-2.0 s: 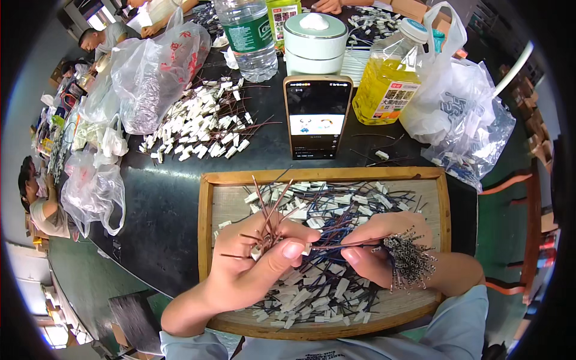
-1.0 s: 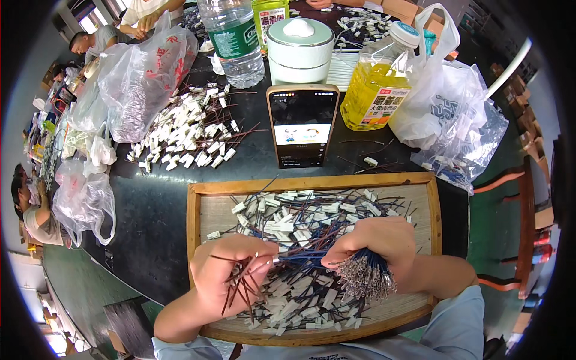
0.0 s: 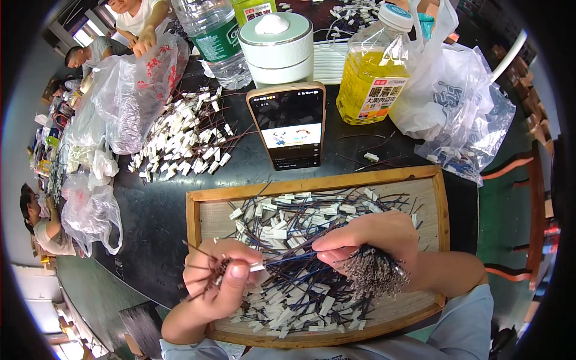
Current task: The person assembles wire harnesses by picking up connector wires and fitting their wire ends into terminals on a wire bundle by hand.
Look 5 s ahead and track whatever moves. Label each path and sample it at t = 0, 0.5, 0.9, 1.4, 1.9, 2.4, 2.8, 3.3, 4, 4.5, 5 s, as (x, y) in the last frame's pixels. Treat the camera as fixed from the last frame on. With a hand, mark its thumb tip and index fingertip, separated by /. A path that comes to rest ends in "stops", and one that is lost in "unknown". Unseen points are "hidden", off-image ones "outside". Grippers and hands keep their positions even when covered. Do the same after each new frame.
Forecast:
bunch of brown wires with white connectors: (216, 270) (204, 228) (212, 247) (205, 237) (233, 260) (263, 290) (264, 293) (288, 296) (213, 256) (243, 291) (262, 285)
bundle of blue wires with metal terminals: (373, 271) (363, 258) (379, 252) (373, 257) (379, 270) (375, 296) (373, 300) (350, 306) (359, 272) (373, 300) (363, 307)
left hand: (242, 264)/(249, 256) (194, 206)/(204, 215) (194, 213)/(220, 214) (184, 202)/(210, 191) (225, 253)/(257, 245) (267, 311)/(293, 298) (273, 309)/(289, 291) (299, 317)/(304, 291) (211, 239)/(236, 234) (257, 305)/(279, 295) (283, 301)/(284, 280)
right hand: (336, 271)/(321, 245) (322, 274)/(317, 249) (338, 259)/(333, 235) (333, 258)/(337, 244) (327, 279)/(333, 265) (326, 306)/(323, 290) (328, 313)/(321, 294) (325, 320)/(313, 299) (322, 279)/(323, 268) (329, 305)/(320, 285) (331, 312)/(319, 292)

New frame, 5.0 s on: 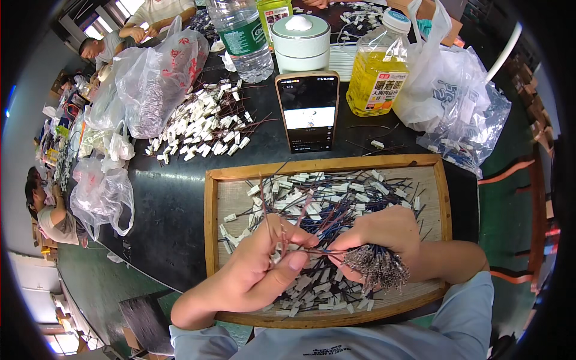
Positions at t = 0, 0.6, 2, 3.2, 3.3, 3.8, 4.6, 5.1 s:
bunch of brown wires with white connectors: (281, 245) (251, 236) (236, 212) (274, 248) (285, 254) (251, 224) (267, 240) (297, 270)
bundle of blue wires with metal terminals: (376, 265) (382, 245) (370, 223) (386, 242) (378, 248) (389, 239) (385, 252) (392, 263)
left hand: (301, 259)/(302, 241) (285, 248)/(283, 225) (227, 187)/(251, 180) (300, 256)/(292, 246) (311, 265)/(307, 249) (273, 235)/(270, 227) (294, 243)/(307, 206) (294, 260)/(312, 213)
right hand: (346, 274)/(336, 249) (344, 252)/(339, 228) (338, 236)/(338, 215) (335, 262)/(339, 252) (331, 267)/(334, 259) (342, 251)/(343, 230) (338, 259)/(338, 233) (339, 271)/(340, 239)

